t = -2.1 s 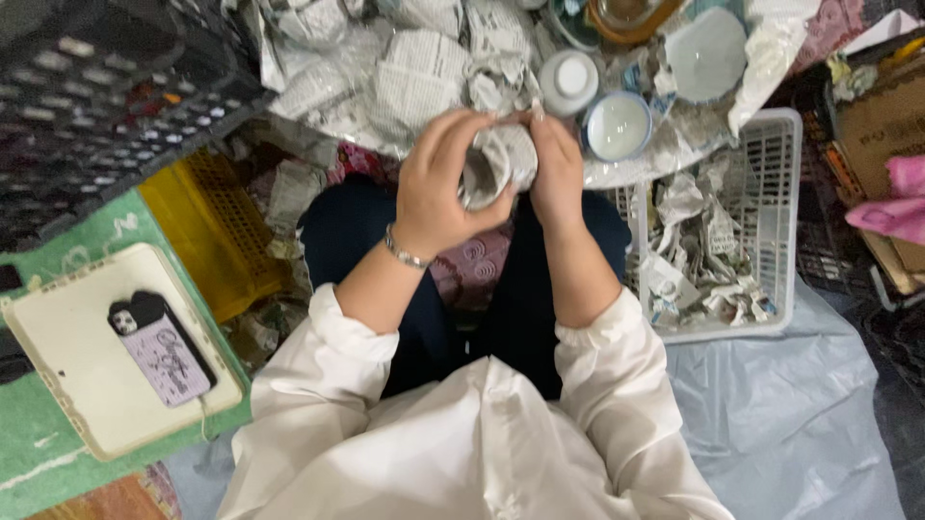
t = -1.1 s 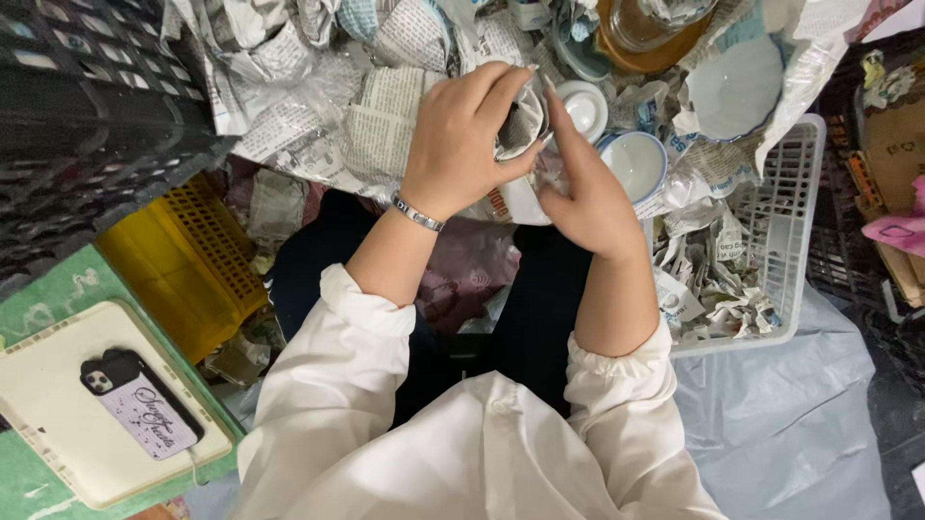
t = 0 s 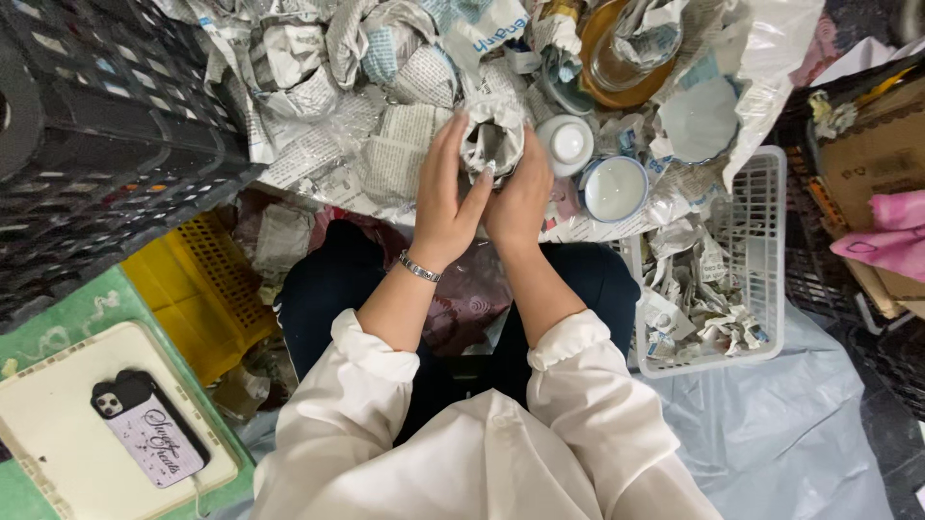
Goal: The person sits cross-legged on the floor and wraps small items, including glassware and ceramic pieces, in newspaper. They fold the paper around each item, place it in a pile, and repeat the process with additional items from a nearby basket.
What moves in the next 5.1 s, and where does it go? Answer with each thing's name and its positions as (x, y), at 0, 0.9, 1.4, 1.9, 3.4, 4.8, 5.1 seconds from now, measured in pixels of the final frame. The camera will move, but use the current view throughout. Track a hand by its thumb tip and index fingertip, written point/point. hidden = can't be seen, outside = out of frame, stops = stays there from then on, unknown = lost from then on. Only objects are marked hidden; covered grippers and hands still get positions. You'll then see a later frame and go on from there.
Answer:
large newspaper sheet: (650, 32) outside outside (514, 119) (513, 94) (592, 54) (574, 63)
small newspaper piece: hidden hidden hidden hidden hidden (424, 99) (347, 92)
left hand: (490, 170)/(461, 115) (464, 130)/(463, 96) (473, 122)/(477, 103) (472, 141)/(475, 94) (386, 110)/(383, 96) (394, 134)/(388, 108) (321, 116)/(324, 89)
right hand: (491, 165)/(528, 122) (677, 16)/(702, 1) (680, 25)/(693, 1) (558, 96)/(571, 93) (597, 64)/(576, 62) (675, 64)/(658, 30) (687, 47)/(667, 13)

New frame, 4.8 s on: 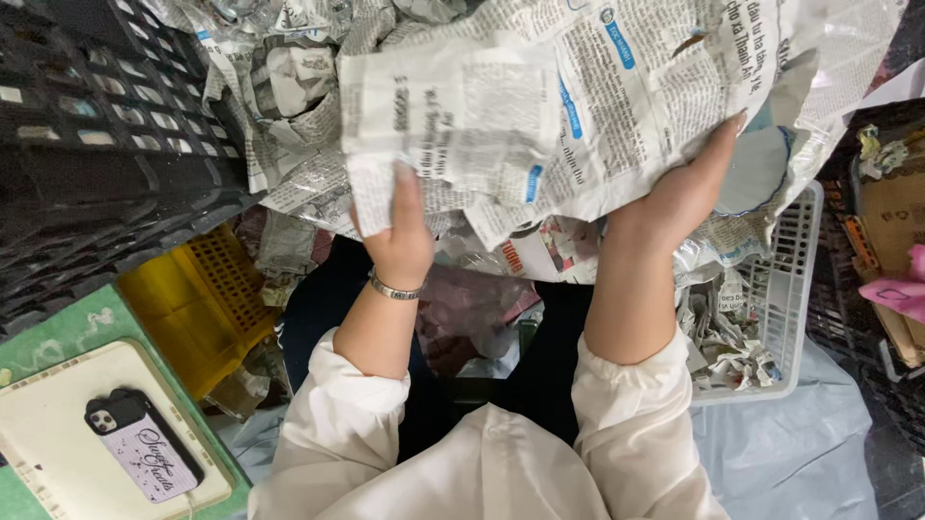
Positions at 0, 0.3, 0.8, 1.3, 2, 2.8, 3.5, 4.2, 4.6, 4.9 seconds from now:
clear glass jar: (691, 88) (691, 88) (691, 88) (691, 88) (675, 79) outside (567, 435) (571, 438) (587, 440) (583, 445)
large newspaper sheet: (636, 108) (612, 106) (619, 101) (483, 193) (447, 152) (611, 402) (555, 371) (547, 383) (558, 383) (557, 387)
small newspaper piece: (441, 137) (357, 125) (353, 10) hidden hidden hidden hidden hidden hidden hidden
left hand: (405, 175)/(400, 145) (325, 154)/(331, 120) (406, 35)/outside (419, 193)/(418, 132) (392, 147)/(393, 136) (635, 336)/(622, 313) (543, 358)/(533, 348) (543, 487)/(579, 448) (553, 501)/(577, 418) (562, 481)/(583, 420)
right hand: (731, 125)/(714, 79) (747, 104)/(727, 59) (761, 122)/(764, 72) (601, 175)/(584, 144) (642, 112)/(663, 99) outside (568, 471)/(567, 448) (568, 467)/(580, 425) (584, 447)/(596, 434) (594, 448)/(601, 445)

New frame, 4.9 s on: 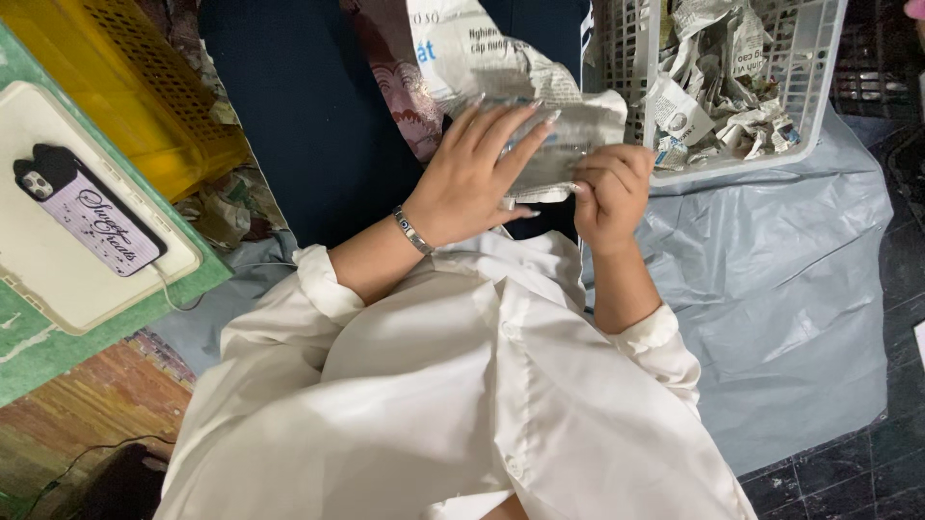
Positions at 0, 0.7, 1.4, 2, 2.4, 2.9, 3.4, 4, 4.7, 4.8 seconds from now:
clear glass jar: (549, 153) (546, 186) (540, 130) (538, 127) (547, 115) (556, 87) (548, 93) (517, 105) (486, 131) (485, 135)
large newspaper sheet: (523, 101) (537, 156) (530, 108) (538, 100) (547, 112) (556, 87) (548, 93) (521, 105) (486, 126) (486, 130)
left hand: (532, 220)/(549, 121) (534, 235)/(545, 160) (536, 118)/(519, 81) (533, 183)/(523, 110) (534, 147)/(528, 83) (552, 128)/(552, 50) (519, 129)/(545, 37) (505, 154)/(492, 49) (487, 167)/(498, 103) (488, 169)/(500, 112)
right hand: (569, 179)/(578, 179) (576, 120)/(577, 96) (541, 214)/(557, 189) (549, 181)/(554, 99) (557, 170)/(579, 95) (555, 136)/(570, 51) (551, 131)/(561, 45) (579, 103)/(577, 20) (509, 152)/(522, 147) (502, 156)/(521, 153)

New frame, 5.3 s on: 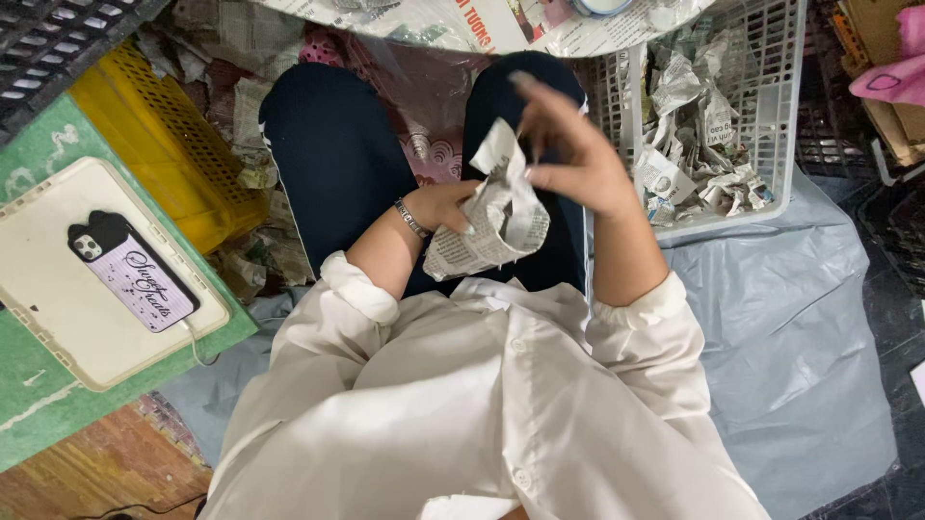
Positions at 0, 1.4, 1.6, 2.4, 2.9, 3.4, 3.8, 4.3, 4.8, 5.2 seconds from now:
clear glass jar: (487, 228) (498, 156) (501, 157) (516, 161) (500, 135) (569, 191) (552, 191) (561, 180) (567, 192) (570, 186)
large newspaper sheet: (491, 217) (498, 156) (501, 157) (516, 161) (486, 129) (569, 191) (549, 193) (561, 177) (567, 192) (570, 186)
left hand: (468, 232)/(500, 199) (506, 188)/(488, 116) (515, 190)/(492, 119) (514, 186)/(535, 134) (523, 171)/(558, 153) (556, 250)/(595, 242) (522, 254)/(543, 150) (544, 188)/(560, 164) (559, 181)/(549, 178) (563, 175)/(566, 156)
right hand: (529, 179)/(527, 114) (482, 194)/(498, 178) (494, 187)/(500, 177) (522, 162)/(527, 181) (532, 215)/(588, 136) (564, 185)/(571, 147) (535, 196)/(560, 155) (523, 214)/(555, 156) (516, 209)/(542, 151) (519, 209)/(544, 157)

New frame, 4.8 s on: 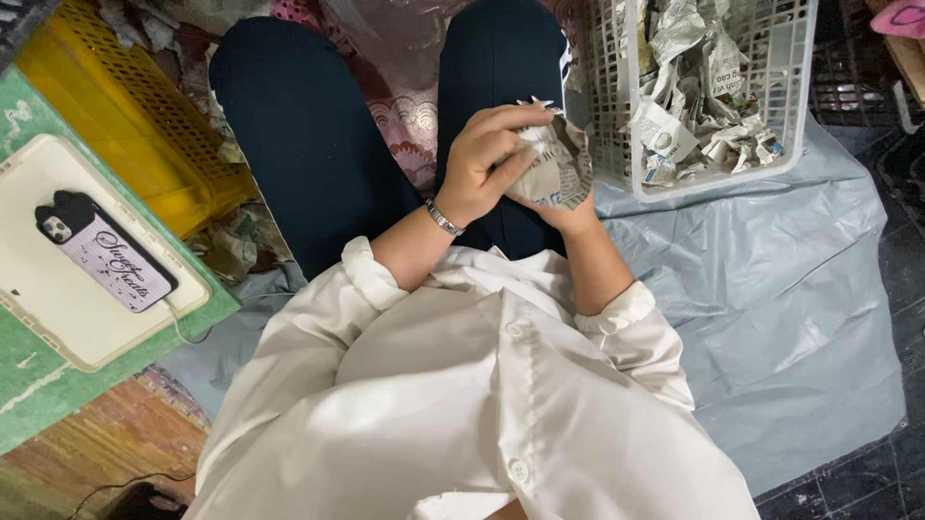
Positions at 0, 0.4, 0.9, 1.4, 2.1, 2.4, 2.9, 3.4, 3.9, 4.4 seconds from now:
clear glass jar: (549, 163) (552, 156) (543, 152) (524, 157) (502, 167) (510, 171) (511, 170) (512, 171) (530, 161) (548, 155)
large newspaper sheet: (549, 163) (552, 156) (543, 152) (524, 157) (502, 167) (510, 171) (511, 170) (512, 171) (530, 161) (548, 155)
left hand: (536, 154)/(526, 151) (541, 147)/(543, 126) (547, 180)/(538, 132) (530, 166)/(517, 115) (472, 167)/(459, 86) (485, 135)/(515, 108) (510, 143)/(522, 133) (484, 134)/(489, 97) (514, 157)/(524, 117) (527, 154)/(532, 98)
right hand: (499, 182)/(522, 118) (501, 182)/(526, 124) (532, 205)/(551, 114) (547, 166)/(545, 126) (521, 165)/(499, 126) (519, 177)/(494, 134) (487, 204)/(491, 123) (514, 178)/(513, 147) (531, 155)/(528, 132) (569, 137)/(567, 117)

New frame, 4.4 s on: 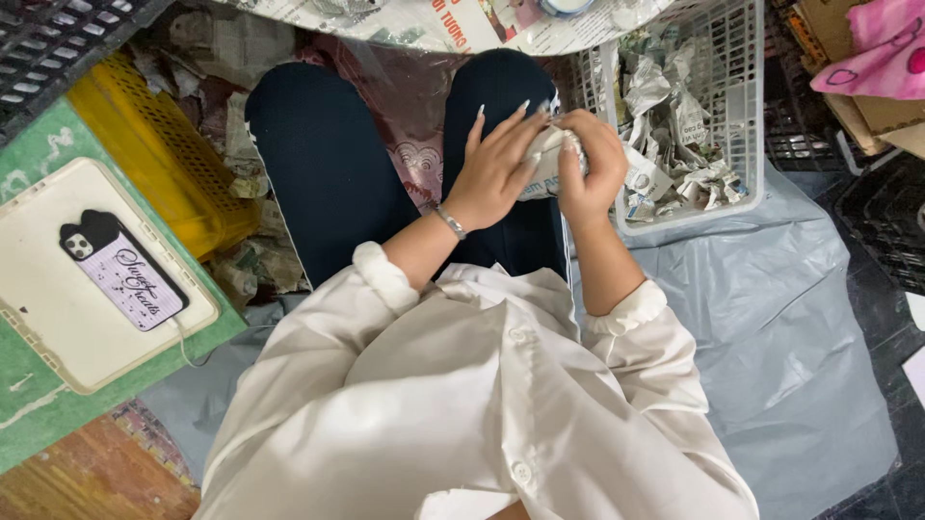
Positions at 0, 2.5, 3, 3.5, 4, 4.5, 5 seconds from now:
clear glass jar: (551, 160) hidden hidden hidden hidden hidden outside
large newspaper sheet: (551, 160) hidden hidden hidden hidden hidden outside
small newspaper piece: hidden hidden hidden outside outside (402, 9) outside
left hand: (532, 160)/(536, 113) outside unknown
right hand: (570, 143)/(569, 126) outside outside outside outside outside outside

